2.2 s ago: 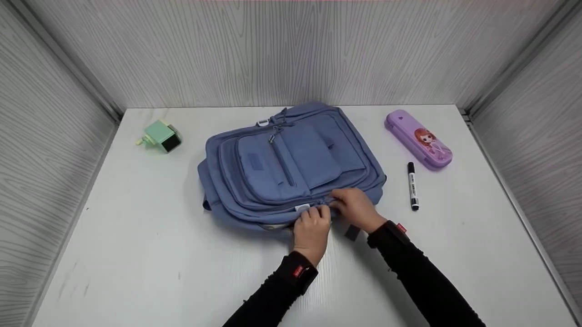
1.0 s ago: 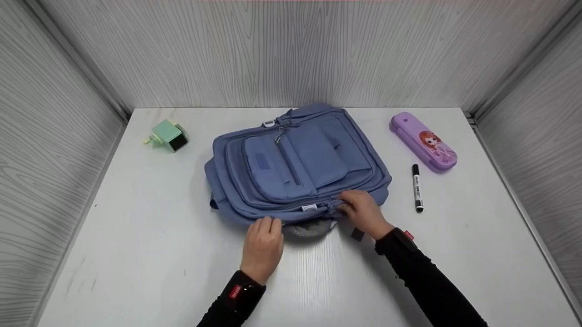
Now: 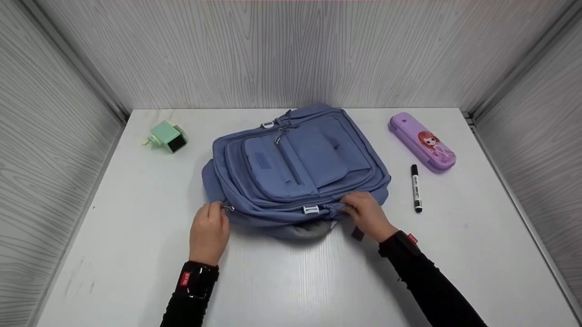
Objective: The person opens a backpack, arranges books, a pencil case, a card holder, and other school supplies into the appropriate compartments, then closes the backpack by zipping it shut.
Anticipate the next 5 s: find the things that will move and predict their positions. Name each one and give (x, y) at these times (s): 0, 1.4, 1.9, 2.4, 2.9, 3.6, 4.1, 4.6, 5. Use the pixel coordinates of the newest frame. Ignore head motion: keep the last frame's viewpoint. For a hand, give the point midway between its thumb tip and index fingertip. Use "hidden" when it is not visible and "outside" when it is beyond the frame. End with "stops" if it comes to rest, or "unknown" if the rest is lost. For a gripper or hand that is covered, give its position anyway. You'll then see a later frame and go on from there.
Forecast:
blue backpack: (296, 169) (297, 174) (301, 183) (307, 182) (308, 181) (310, 182) (315, 186) stops
left hand: (219, 205) (217, 215) (200, 215) (208, 220) (217, 222) (216, 225) (227, 198) (229, 184) (230, 188)
right hand: (337, 203) (279, 231) (325, 240) (357, 224) (303, 228) (275, 235) (301, 247) (312, 251) (311, 250)

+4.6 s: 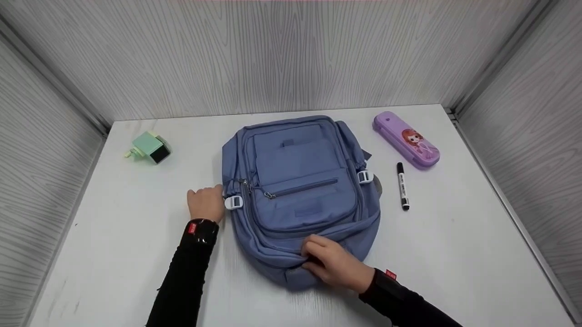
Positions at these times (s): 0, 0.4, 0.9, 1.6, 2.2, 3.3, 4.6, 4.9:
blue backpack: (301, 193) (301, 192) (301, 193) (292, 182) (286, 178) stops
left hand: (215, 193) (215, 197) (240, 169) (233, 184) (238, 214) (250, 220) stops
right hand: (299, 257) (298, 256) (297, 257) (331, 229) (355, 193) (263, 217) (314, 218) (344, 215)

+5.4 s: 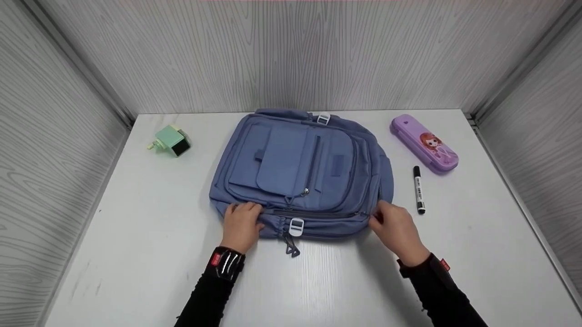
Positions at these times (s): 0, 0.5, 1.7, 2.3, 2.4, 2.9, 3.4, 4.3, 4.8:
left hand: (263, 213) (346, 218) (316, 234) (281, 231) (276, 229) (272, 222) (329, 219) (303, 230) (294, 231)
right hand: (373, 214) (368, 216) (380, 197) (386, 193) (385, 193) (379, 200) (377, 206) (372, 195) (368, 164)

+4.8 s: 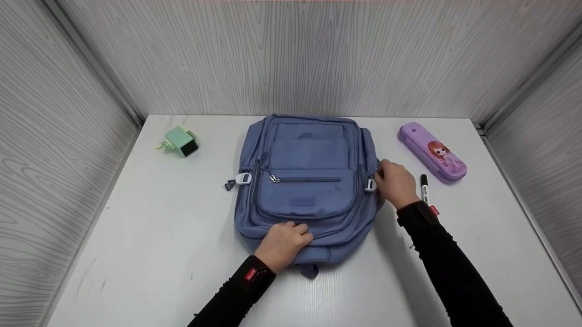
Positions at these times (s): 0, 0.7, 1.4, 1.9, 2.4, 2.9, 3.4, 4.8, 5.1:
green pencil sharpener: (181, 141) (181, 141) (181, 141) (181, 141) (181, 141) (181, 141) (181, 141) (181, 154) (184, 158)
left hand: (300, 235) (297, 232) (265, 229) (262, 232) (224, 188) (181, 143) (188, 144) (187, 151) (179, 158)
right hand: (376, 171) (365, 165) (332, 227) (332, 224) (339, 184) (347, 147) (347, 152) (346, 152) (348, 147)

